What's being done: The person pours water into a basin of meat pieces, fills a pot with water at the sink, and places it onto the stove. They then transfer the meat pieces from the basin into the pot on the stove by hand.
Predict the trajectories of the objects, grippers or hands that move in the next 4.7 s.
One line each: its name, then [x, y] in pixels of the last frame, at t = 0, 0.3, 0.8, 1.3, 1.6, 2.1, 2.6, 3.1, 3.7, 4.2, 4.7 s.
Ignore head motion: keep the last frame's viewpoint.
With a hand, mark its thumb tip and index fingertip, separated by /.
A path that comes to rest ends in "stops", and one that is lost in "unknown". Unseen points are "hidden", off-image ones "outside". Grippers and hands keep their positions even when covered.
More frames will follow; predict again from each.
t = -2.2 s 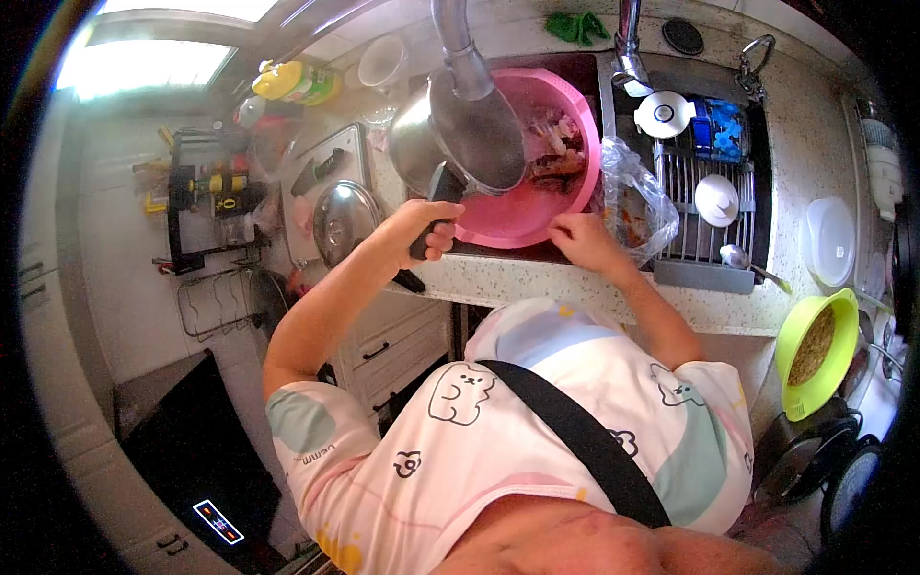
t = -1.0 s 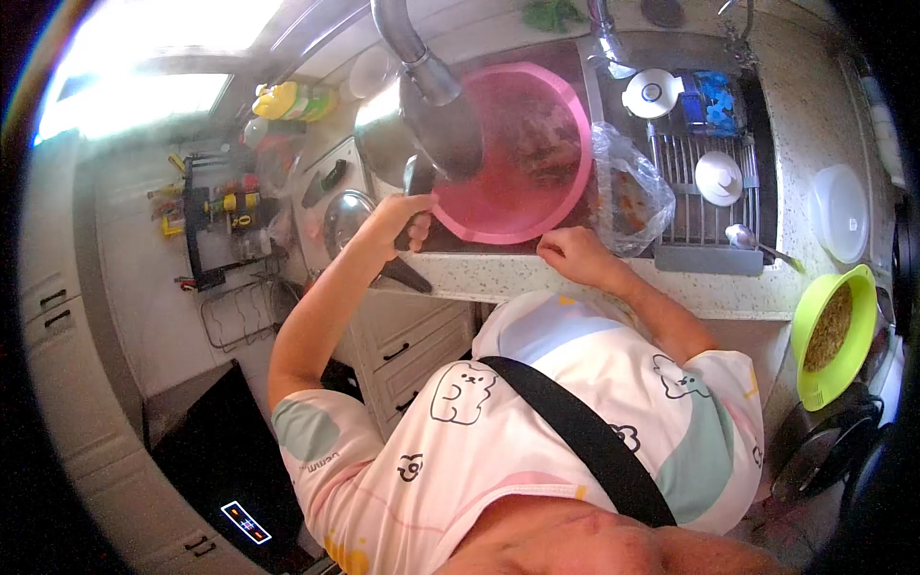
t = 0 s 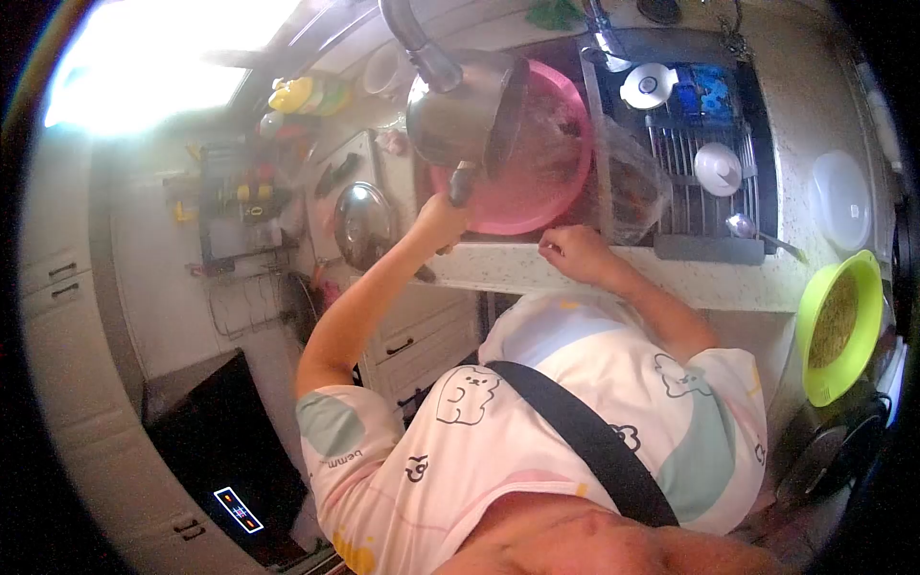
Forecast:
steel pot with black handle: [467, 115] [459, 127] [475, 191] [646, 146] [711, 90] [732, 99] [733, 144] [778, 192] [778, 180] [787, 135] [810, 75]
small thin gooseneck tap: [732, 23] [732, 23] [732, 23] [732, 23] [715, 2] [727, 7] [754, 22] stops
left hand: [477, 210]/[461, 222] [468, 221]/[449, 236] [424, 287]/[435, 299] [576, 278]/[591, 290] [667, 225]/[678, 236] [692, 222]/[702, 233] [686, 271]/[696, 278] [734, 284]/[738, 298] [739, 277]/[741, 292] [739, 254]/[748, 274] [763, 128]/[791, 151]
right hand: [546, 252]/[548, 248] [566, 247]/[568, 244] [720, 178]/[716, 184] [757, 73]/[767, 80] [734, 48]/[744, 56] outside [747, 6]/outside [755, 17]/outside [751, 57]/[754, 58] [752, 73]/[748, 74] [760, 166]/[757, 158]

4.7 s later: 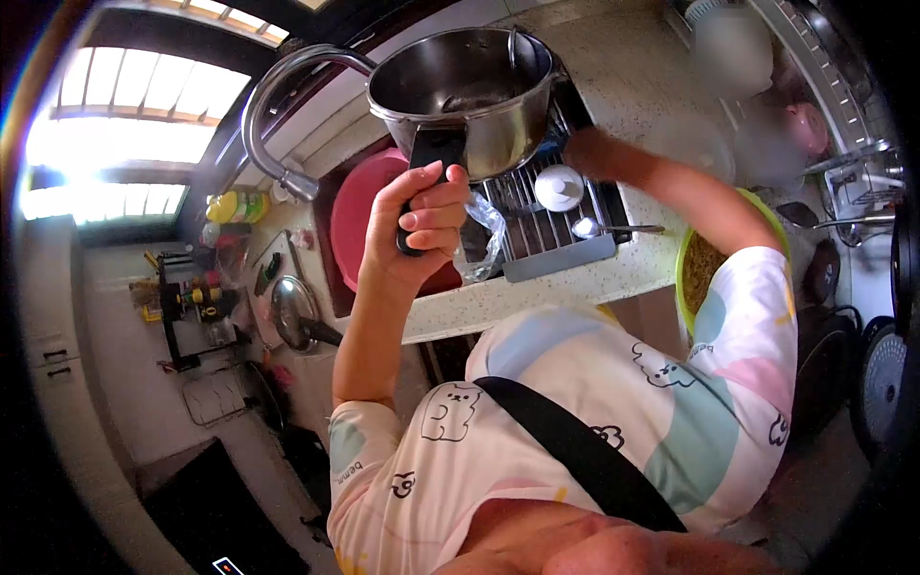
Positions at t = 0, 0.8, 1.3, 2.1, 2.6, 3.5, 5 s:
steel pot with black handle: [463, 96] [458, 102] [460, 95] [471, 119] [450, 86] [456, 92] [510, 130]
blue food chopper with white lid: hidden hidden hidden hidden [532, 133] [572, 187] [620, 20]
left hand: [431, 165]/[447, 170] [421, 190]/[438, 190] [427, 182]/[444, 184] [441, 210]/[454, 212] [421, 169]/[438, 169] [419, 169]/[428, 172] [497, 218]/[501, 222]
right hand: [583, 168]/[581, 162] [515, 189]/[522, 184] [528, 129]/[551, 93] [541, 193]/[540, 184] [483, 149]/[482, 152] [592, 174]/[590, 170] [601, 9]/outside

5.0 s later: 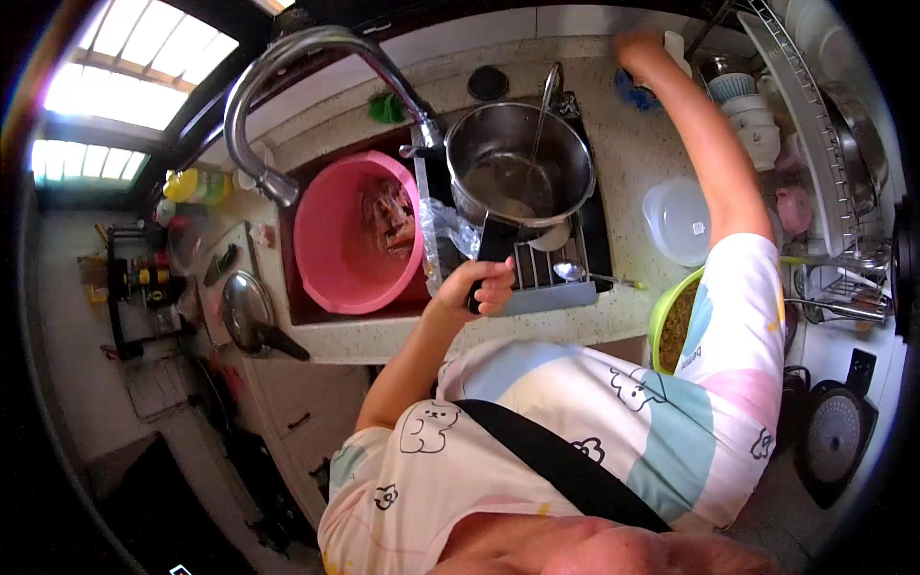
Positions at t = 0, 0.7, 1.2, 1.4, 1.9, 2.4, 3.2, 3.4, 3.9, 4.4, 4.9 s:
pink plastic basin of meat pieces: [359, 233] [359, 233] [341, 244] [347, 240] [326, 252] [331, 243] [332, 243] [334, 246] [341, 245] [332, 244] [313, 245]
left hand: [500, 264]/[504, 269] [440, 275]/[467, 288] [311, 278]/[306, 281] [321, 283]/[329, 283] [283, 275]/[287, 273] [288, 273]/[291, 270] [284, 279]/[288, 275] [288, 288]/[294, 290] [289, 280]/[289, 276] [315, 325]/[315, 310] [252, 305]/[255, 295]
right hand: [636, 59]/[628, 45] [474, 217]/[472, 185] [347, 300]/[355, 290] [351, 313]/[359, 302] [352, 294]/[365, 291] [368, 283]/[381, 260] [385, 283]/[395, 251] [382, 282]/[394, 253] [391, 259]/[396, 254] [373, 269]/[385, 250] [384, 268]/[385, 258]

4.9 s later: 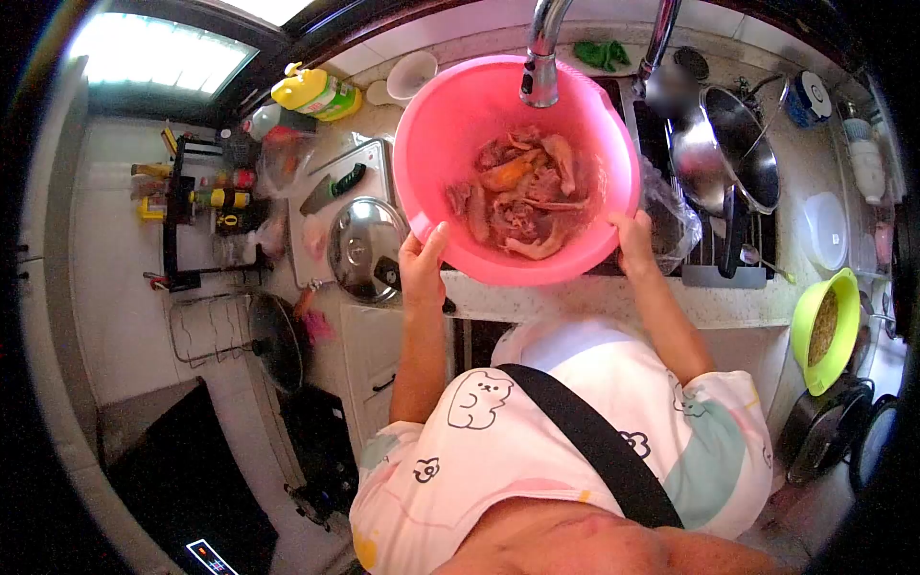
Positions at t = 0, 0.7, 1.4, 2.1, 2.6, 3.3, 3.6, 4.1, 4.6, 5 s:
pink plastic basin of meat pieces: [517, 171] [532, 179] [515, 199] [525, 194] [526, 180] [519, 168] [522, 175] [542, 164] stops
left hand: [440, 227]/[441, 215] [477, 268]/[475, 256] [418, 237]/[419, 224] [437, 232]/[442, 221] [439, 223]/[449, 216] [431, 186]/[428, 175] [445, 169]/[444, 152] [488, 141]/[485, 120] [498, 143]/[490, 113] [506, 141]/[500, 109]
right hand: [609, 214]/[605, 204] [637, 208]/[636, 183] [613, 212]/[607, 203] [620, 185]/[615, 184] [612, 176]/[610, 171] [611, 215]/[608, 200] [591, 221]/[585, 212] [594, 225]/[586, 220] [587, 226]/[582, 213] [585, 227]/[594, 205]

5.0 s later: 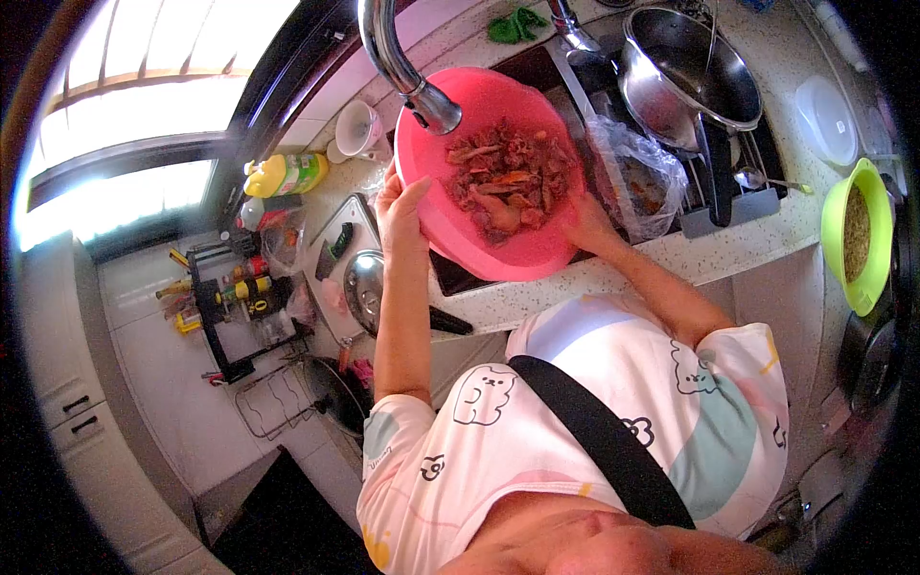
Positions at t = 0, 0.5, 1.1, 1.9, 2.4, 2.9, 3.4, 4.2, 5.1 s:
pink plastic basin of meat pieces: [490, 174] [492, 176] [510, 169] [512, 163] [489, 177] [461, 182] [450, 177] stops
left hand: [428, 180]/[414, 148] [431, 180]/[427, 153] [463, 160]/[463, 153] [456, 149]/[458, 143] [423, 165]/[431, 164] [387, 174]/[393, 186] [379, 170]/[384, 190] [382, 177]/[380, 199] [392, 190]/[376, 163]
right hand: [561, 214]/[565, 186] [560, 224]/[565, 207] [565, 229]/[566, 216] [567, 212]/[571, 206] [561, 207]/[567, 192] [542, 232]/[541, 203] [534, 227]/[533, 200] [532, 222]/[528, 190] [535, 222]/[531, 220]

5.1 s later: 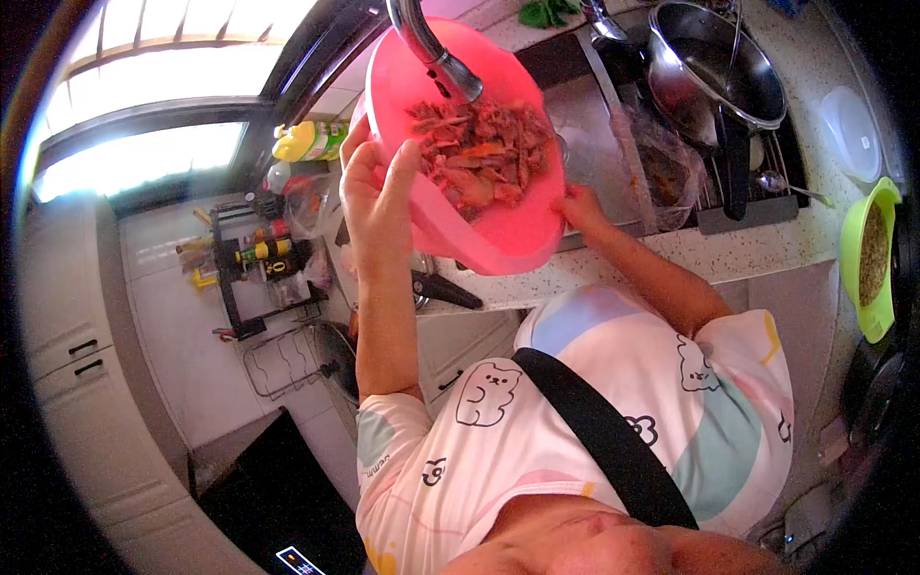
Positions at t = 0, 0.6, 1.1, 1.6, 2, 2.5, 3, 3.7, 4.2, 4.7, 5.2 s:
pink plastic basin of meat pieces: [464, 148] [466, 150] [462, 151] [461, 153] [460, 155] [455, 157] [450, 159] [456, 157] [515, 167] [503, 167] [513, 172]
left hand: [405, 145]/[393, 121] [416, 143]/[417, 150] [419, 147]/[417, 151] [419, 153]/[419, 148] [419, 155]/[418, 152] [418, 159]/[412, 160] [411, 163]/[407, 167] [387, 159]/[385, 156] [449, 182]/[443, 168] [441, 201]/[448, 198] [462, 220]/[462, 224]
right hand: [552, 203]/[548, 201] [552, 209]/[549, 210] [546, 210]/[545, 210] [546, 211]/[545, 212] [544, 212]/[543, 214] [541, 213]/[540, 214] [534, 213]/[533, 213] [551, 193]/[552, 186] [580, 75]/[596, 68] [564, 62]/[569, 40] [568, 91]/[569, 64]

